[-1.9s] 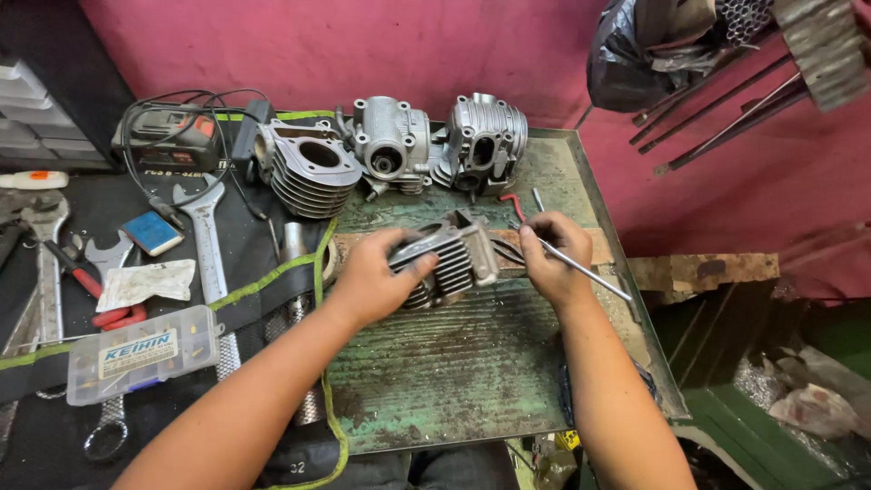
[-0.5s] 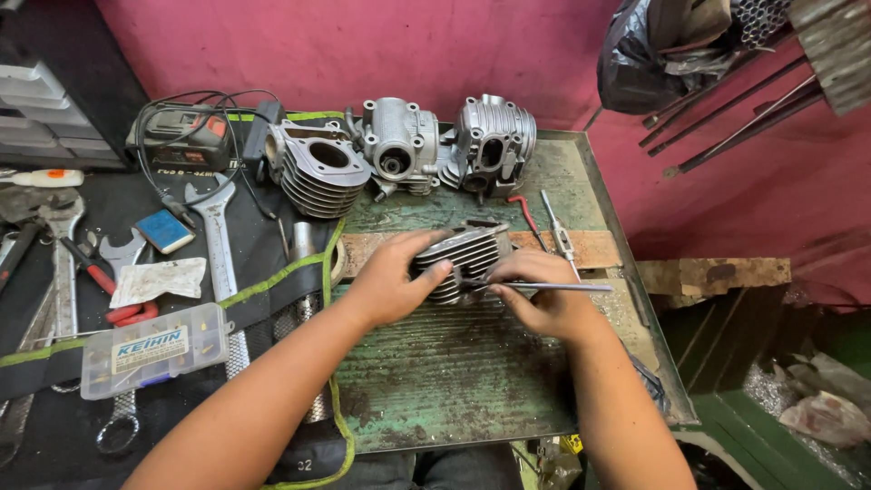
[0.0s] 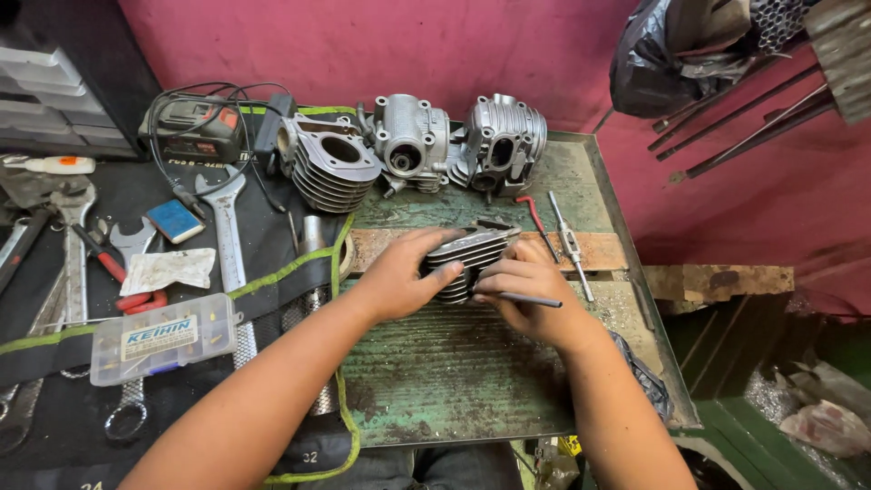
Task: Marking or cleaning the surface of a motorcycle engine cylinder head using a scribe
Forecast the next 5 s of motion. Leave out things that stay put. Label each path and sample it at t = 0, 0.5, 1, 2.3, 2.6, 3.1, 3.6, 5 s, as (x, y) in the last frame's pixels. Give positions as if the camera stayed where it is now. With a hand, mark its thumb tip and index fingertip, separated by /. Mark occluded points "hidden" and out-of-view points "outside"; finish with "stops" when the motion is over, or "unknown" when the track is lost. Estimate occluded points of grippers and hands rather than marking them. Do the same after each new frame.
finned metal engine cylinder: (467, 264) (466, 259) (466, 260) (465, 240) stops
long metal scribe with flat end: (517, 297) (524, 288) (522, 308) (587, 255) (583, 248) (554, 260) stops
left hand: (458, 268)/(463, 234) (455, 260)/(459, 228) (456, 260)/(461, 229) (439, 231)/(442, 204) (460, 270)/(434, 207) (464, 274)/(432, 211) (466, 283)/(436, 219) (463, 281)/(432, 217)
right hand: (477, 292)/(481, 293) (485, 288)/(482, 285) (480, 280)/(473, 274) (538, 238)/(534, 240) (543, 238)/(540, 240) (503, 254)/(502, 257) (505, 254)/(506, 256) (500, 258)/(497, 262)

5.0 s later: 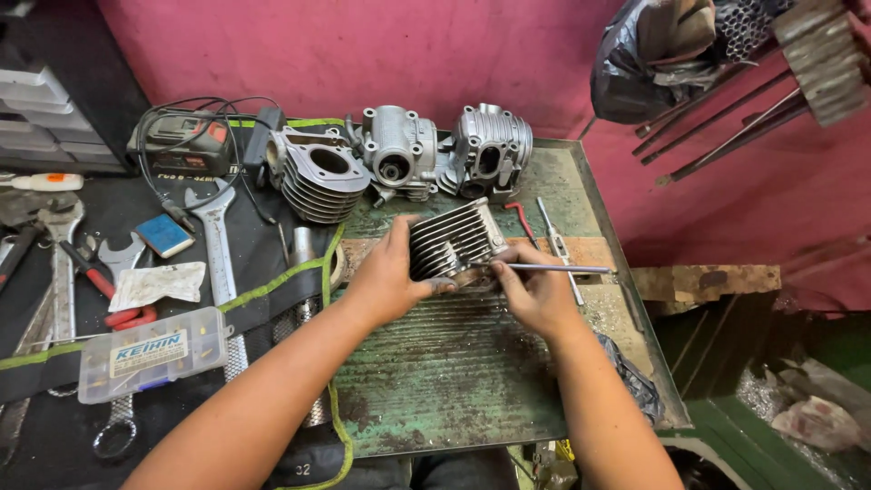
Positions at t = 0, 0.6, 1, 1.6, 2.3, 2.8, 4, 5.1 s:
long metal scribe with flat end: (542, 267) (559, 258) (505, 321) (506, 318) (500, 318) (536, 255) (531, 250) (521, 242)
right hand: (489, 263)/(486, 268) (502, 264)/(496, 281) (489, 338)/(505, 349) (494, 338)/(491, 343) (484, 336)/(487, 344) (519, 264)/(524, 204) (527, 243)/(497, 250) (513, 232)/(499, 245)

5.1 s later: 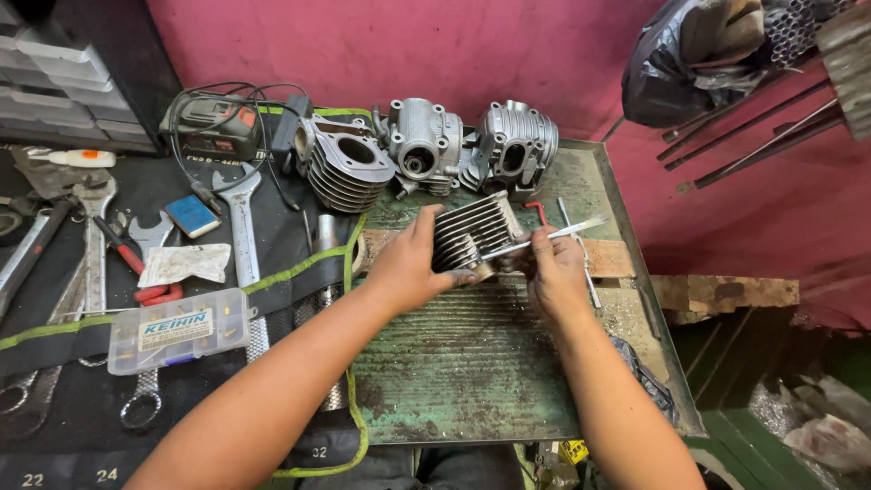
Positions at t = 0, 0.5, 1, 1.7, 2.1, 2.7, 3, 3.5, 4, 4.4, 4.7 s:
long metal scribe with flat end: (543, 240) (548, 242) (552, 242) (547, 246) (548, 246) (544, 246) (557, 242) (577, 241) (556, 242) (539, 245) (534, 250)
left hand: (473, 279)/(444, 212) (473, 279)/(444, 212) (472, 279)/(444, 211) (471, 275)/(443, 210) (470, 276)/(442, 210) (471, 274)/(441, 211) (470, 274)/(439, 211) (470, 288)/(447, 217) (463, 285)/(439, 223) stops
right hand: (536, 229)/(520, 241) (528, 234)/(516, 246) (538, 236)/(526, 247) (527, 239)/(518, 251) (529, 236)/(519, 247) (524, 236)/(512, 245) (557, 228)/(534, 238) (579, 232)/(561, 243) (541, 231)/(539, 245) (537, 230)/(535, 245) (523, 235)/(519, 248)

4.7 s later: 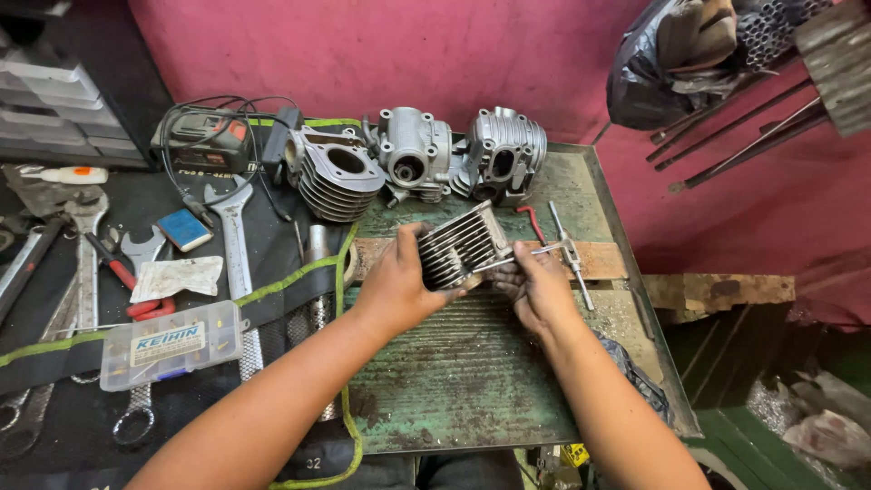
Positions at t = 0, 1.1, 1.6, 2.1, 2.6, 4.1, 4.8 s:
long metal scribe with flat end: (525, 256) (560, 249) (540, 265) (582, 256) (582, 257) (556, 281) (538, 284)
left hand: (460, 297)/(426, 235) (455, 288)/(420, 220) (444, 293)/(433, 221) (456, 303)/(437, 223) (456, 299)/(437, 226) (459, 306)/(442, 229) (459, 307)/(446, 231)
right hand: (515, 241)/(511, 254) (558, 233)/(546, 254) (535, 235)/(553, 198) (561, 246)/(552, 244) (561, 244)/(532, 265) (518, 267)/(512, 283) (507, 278)/(513, 291)

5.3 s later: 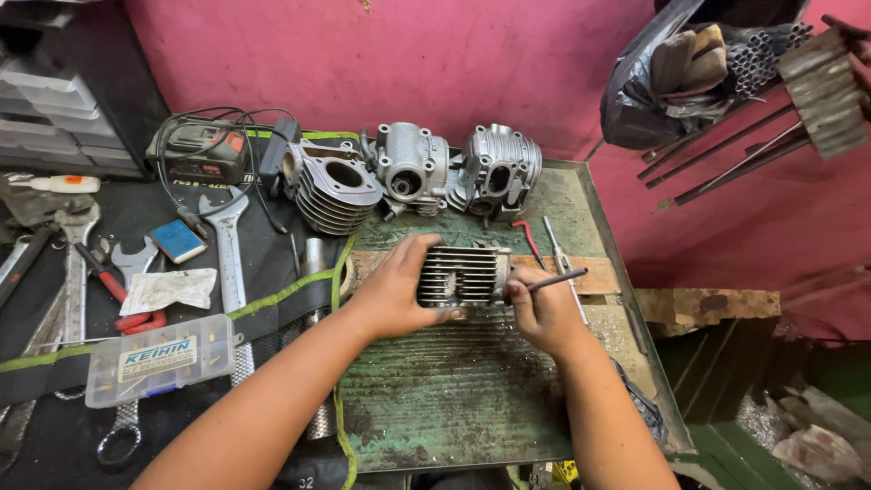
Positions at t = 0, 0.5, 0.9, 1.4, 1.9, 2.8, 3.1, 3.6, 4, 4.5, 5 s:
long metal scribe with flat end: (542, 284) (544, 282) (545, 283) (535, 287) (531, 290) (495, 304) (510, 304) (493, 306) (503, 293) (492, 305) (495, 290)
right hand: (512, 282)/(511, 297) (513, 278)/(508, 292) (515, 280)/(512, 295) (507, 280)/(506, 294) (500, 281)/(504, 295) (466, 296)/(468, 304) (472, 292)/(468, 296) (460, 299)/(459, 311) (468, 284)/(460, 278) (465, 308)/(454, 307) (464, 298)/(458, 296)

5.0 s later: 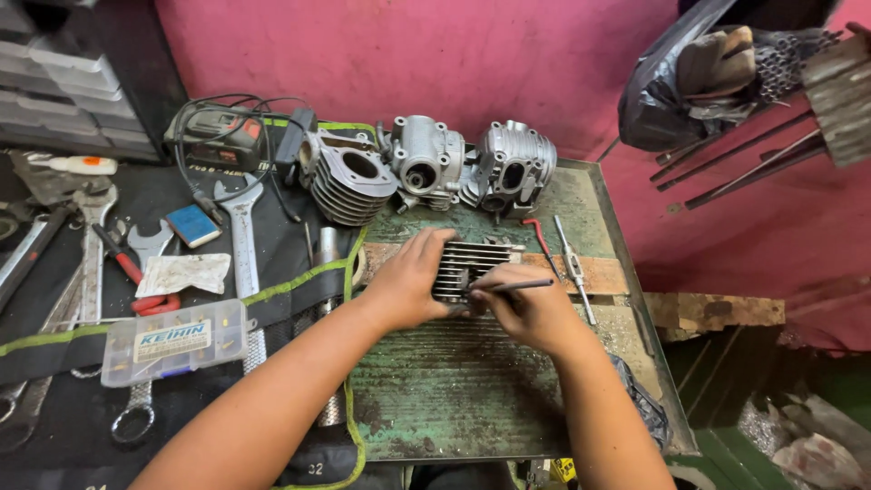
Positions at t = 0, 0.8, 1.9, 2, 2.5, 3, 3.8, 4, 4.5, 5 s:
long metal scribe with flat end: (509, 286) (500, 281) (506, 293) (497, 300) (607, 266) (596, 279) (549, 297) (551, 299) (548, 285) (537, 306)
left hand: (465, 317)/(453, 236) (461, 316)/(455, 239) (462, 315)/(455, 238) (456, 316)/(456, 240) (468, 326)/(464, 237) (460, 313)/(455, 252) (445, 314)/(467, 256) (453, 309)/(466, 255) stops
right hand: (478, 292)/(473, 291) (475, 290)/(472, 287) (481, 283)/(475, 279) (474, 297)/(469, 293) (578, 240)/(573, 239) (553, 267)/(547, 266) (507, 285)/(501, 283) (505, 285)/(498, 283) (506, 274)/(499, 273) (487, 283)/(481, 279)

